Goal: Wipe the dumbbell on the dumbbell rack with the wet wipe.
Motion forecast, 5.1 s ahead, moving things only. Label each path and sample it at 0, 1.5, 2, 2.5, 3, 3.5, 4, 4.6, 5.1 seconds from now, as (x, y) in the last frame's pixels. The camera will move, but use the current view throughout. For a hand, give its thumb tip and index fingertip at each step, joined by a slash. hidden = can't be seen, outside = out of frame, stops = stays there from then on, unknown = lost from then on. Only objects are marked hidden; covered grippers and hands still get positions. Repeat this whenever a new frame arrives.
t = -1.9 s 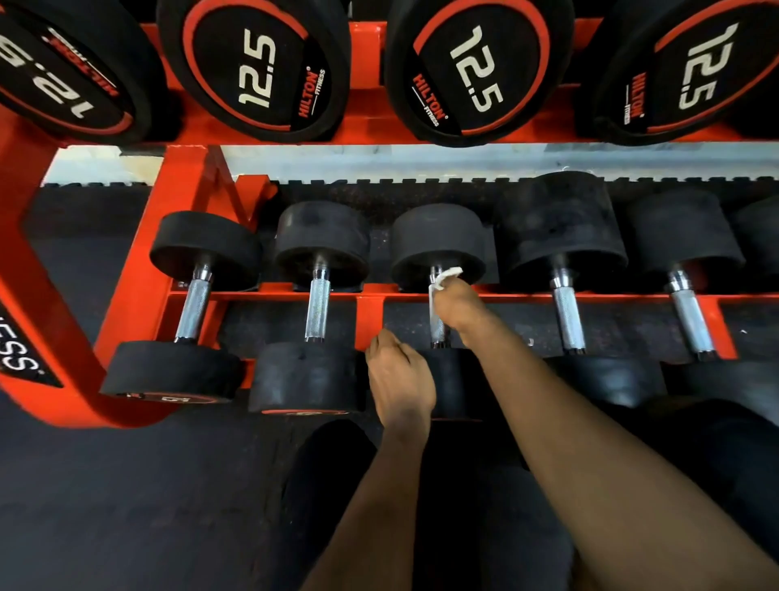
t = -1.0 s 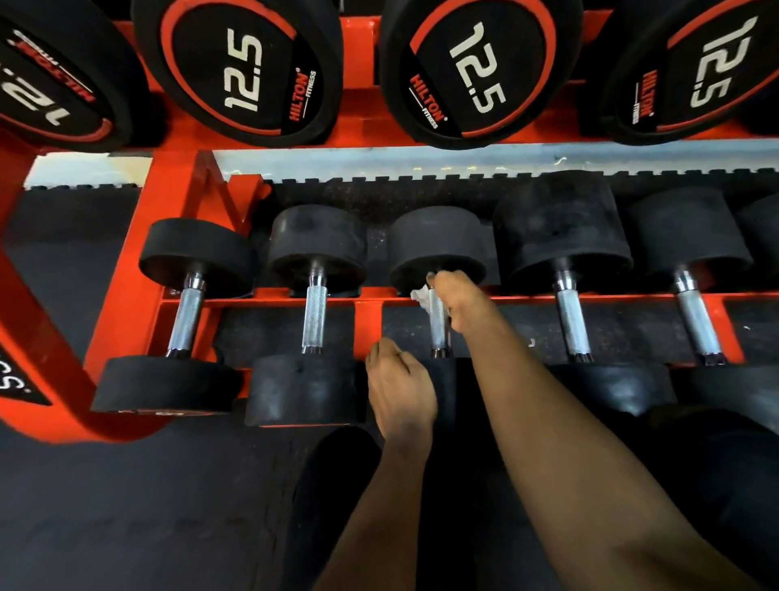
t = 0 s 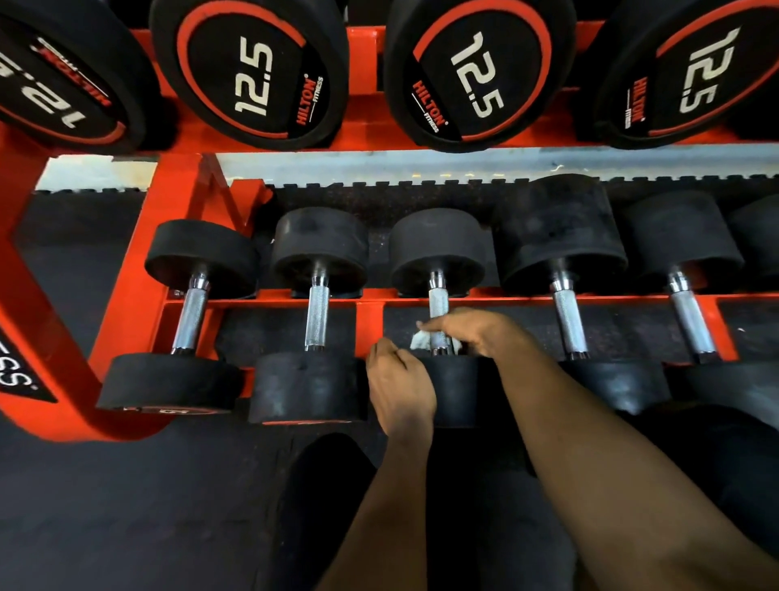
white wet wipe: (425, 340) (577, 280) (580, 286) (583, 292) (580, 276) (567, 297) (585, 330) (564, 301) (628, 345)
left hand: (393, 351)/(402, 358) (520, 253)/(569, 233) (530, 264)/(572, 234) stops
right hand: (415, 328)/(423, 342) (515, 303)/(581, 288) (529, 286)/(558, 291) (498, 321)/(570, 284) (560, 288)/(592, 283) (580, 290)/(587, 294) (581, 337)/(592, 336) (582, 338)/(568, 349) (634, 337)/(610, 343)

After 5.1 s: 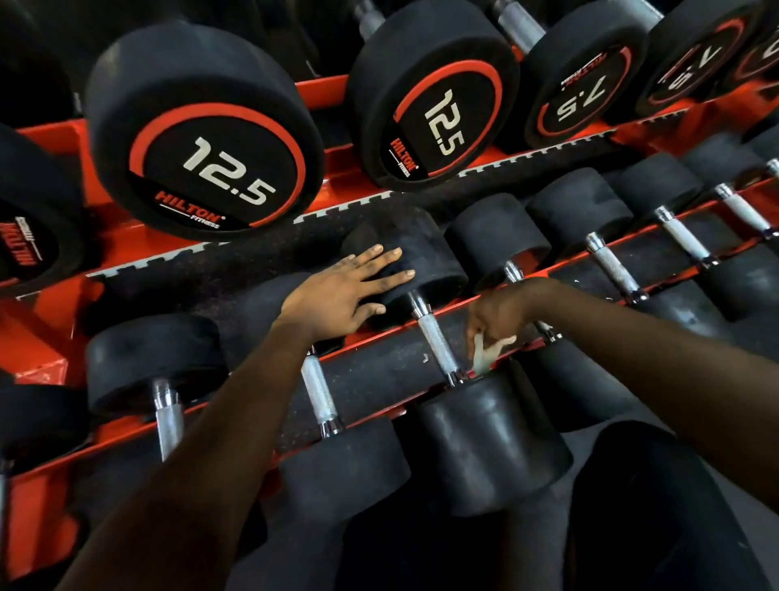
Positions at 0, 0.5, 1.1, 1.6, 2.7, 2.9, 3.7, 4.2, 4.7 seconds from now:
white wet wipe: (487, 353) (418, 349) (450, 297) (476, 319) (507, 272) hidden hidden hidden hidden
left hand: (382, 303)/(406, 267) (382, 304)/(408, 267) (381, 305)/(408, 268) (441, 270)/(442, 266) (486, 251)/(521, 227) stops
right hand: (489, 345)/(473, 356) (446, 333)/(433, 342) (433, 323)/(433, 310) (503, 309)/(484, 301) (491, 292)/(522, 281) (489, 291)/(526, 275) (533, 309)/(534, 308) (547, 305)/(545, 296) (509, 294)/(522, 300)

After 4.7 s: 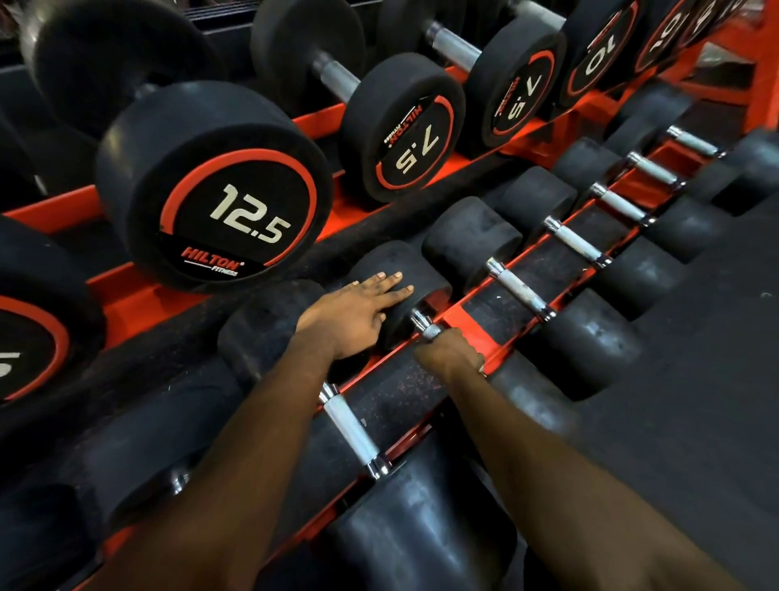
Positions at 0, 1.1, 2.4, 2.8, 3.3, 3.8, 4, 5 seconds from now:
white wet wipe: hidden (438, 317) (505, 261) (500, 263) (495, 264) (510, 280) (495, 264) (523, 285)
left hand: (380, 311)/(410, 278) (376, 308)/(409, 280) (465, 266)/(490, 234) stops
right hand: (419, 348)/(437, 347) (436, 329)/(439, 330) (504, 275)/(515, 265) (481, 285)/(497, 274) (478, 288)/(501, 274) (477, 298)/(508, 267) (472, 291)/(504, 267) (506, 323)/(542, 292)

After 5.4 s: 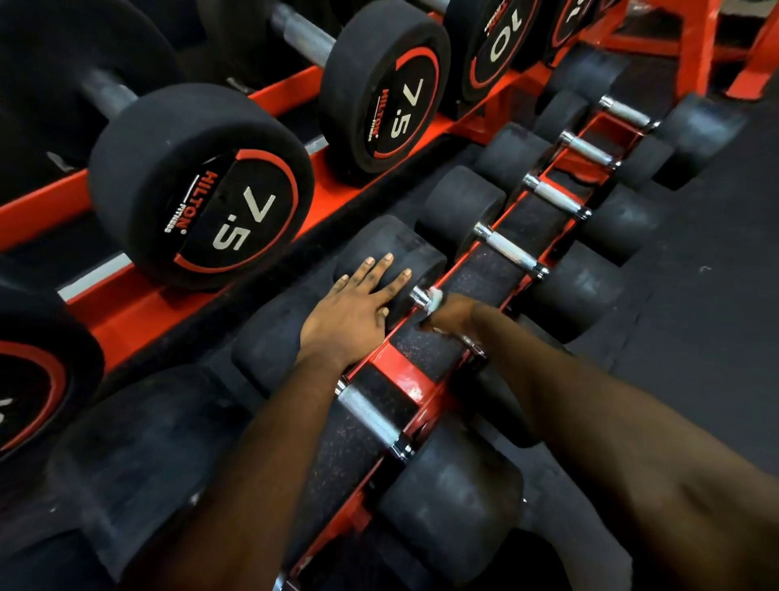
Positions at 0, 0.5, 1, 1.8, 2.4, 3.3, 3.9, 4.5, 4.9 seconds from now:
white wet wipe: (433, 300) (423, 297) (441, 304) (436, 335) (465, 318) hidden hidden (510, 244) (512, 248)
left hand: (381, 308)/(404, 265) (379, 307)/(404, 265) (377, 306)/(403, 264) (378, 304)/(403, 264) (382, 303)/(397, 280) (461, 231)/(487, 191) stops
right hand: (417, 330)/(424, 322) (402, 343)/(441, 297) (438, 351)/(452, 331) (420, 316)/(430, 311) (474, 320)/(476, 309) (463, 249)/(489, 232) (475, 263)/(495, 236) (490, 282)/(516, 250) (496, 284)/(524, 252)

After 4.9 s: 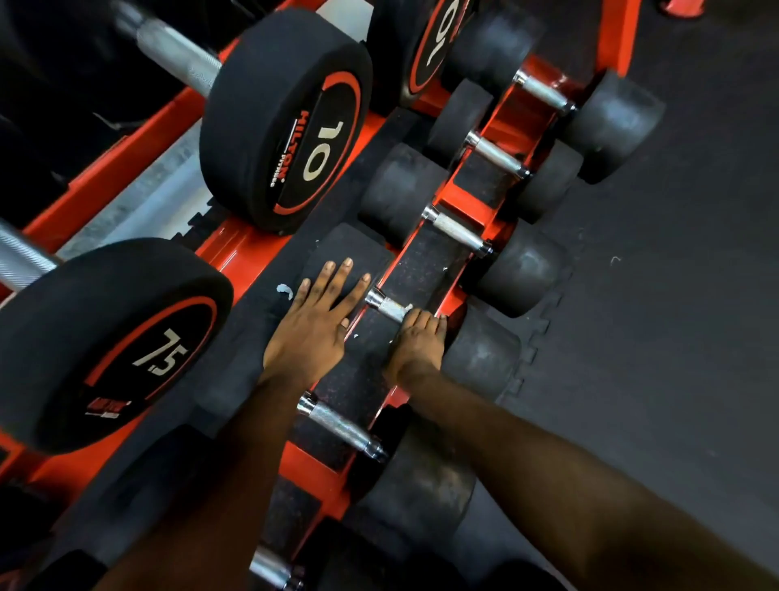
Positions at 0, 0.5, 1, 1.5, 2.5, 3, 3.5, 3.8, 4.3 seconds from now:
white wet wipe: (408, 311) (399, 305) (389, 299) (379, 293) (419, 348) (390, 309) (473, 227) (466, 207) (443, 208)
left hand: (341, 320)/(361, 273) (340, 320)/(360, 273) (343, 320)/(362, 274) (341, 318)/(360, 272) (340, 318)/(360, 275) (342, 320)/(363, 275) (417, 238)/(431, 203) (406, 229)/(431, 186) (407, 226)/(434, 181)
right hand: (391, 359)/(421, 313) (402, 362)/(424, 312) (393, 355)/(419, 313) (361, 346)/(386, 288) (392, 339)/(405, 328) (397, 335)/(401, 297) (488, 236)/(476, 217) (478, 215)/(464, 203) (409, 249)/(440, 206)

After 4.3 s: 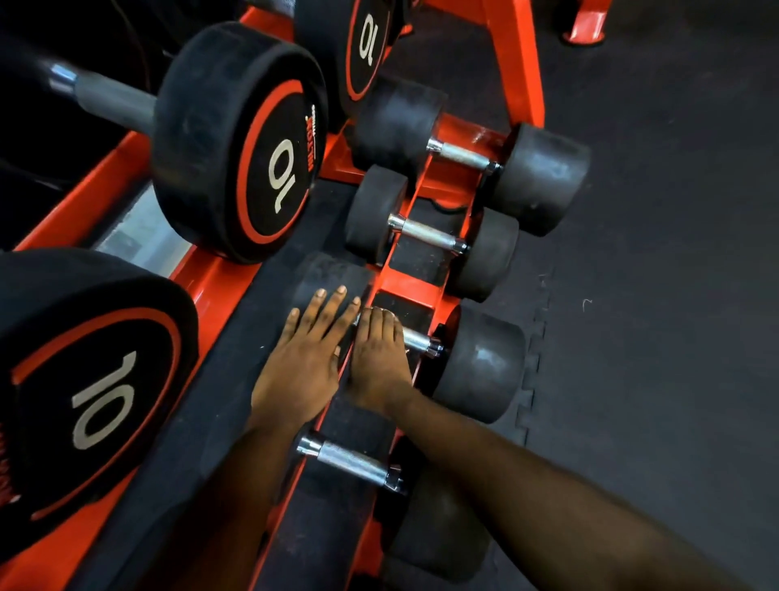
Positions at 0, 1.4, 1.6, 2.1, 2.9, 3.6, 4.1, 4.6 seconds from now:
white wet wipe: (375, 312) hidden hidden hidden hidden hidden (424, 291) (416, 208)
left hand: (332, 350)/(350, 297) (331, 349)/(351, 297) (330, 350)/(349, 295) (331, 348)/(350, 296) (329, 351)/(351, 296) (331, 345)/(349, 298) (337, 329)/(350, 302) (387, 228)/(390, 192)
right hand: (345, 369)/(372, 309) (396, 359)/(417, 324) (415, 368)/(423, 365) (387, 371)/(411, 332) (356, 374)/(375, 312) (416, 338)/(412, 330) (442, 290)/(427, 282) (423, 224)/(420, 222)

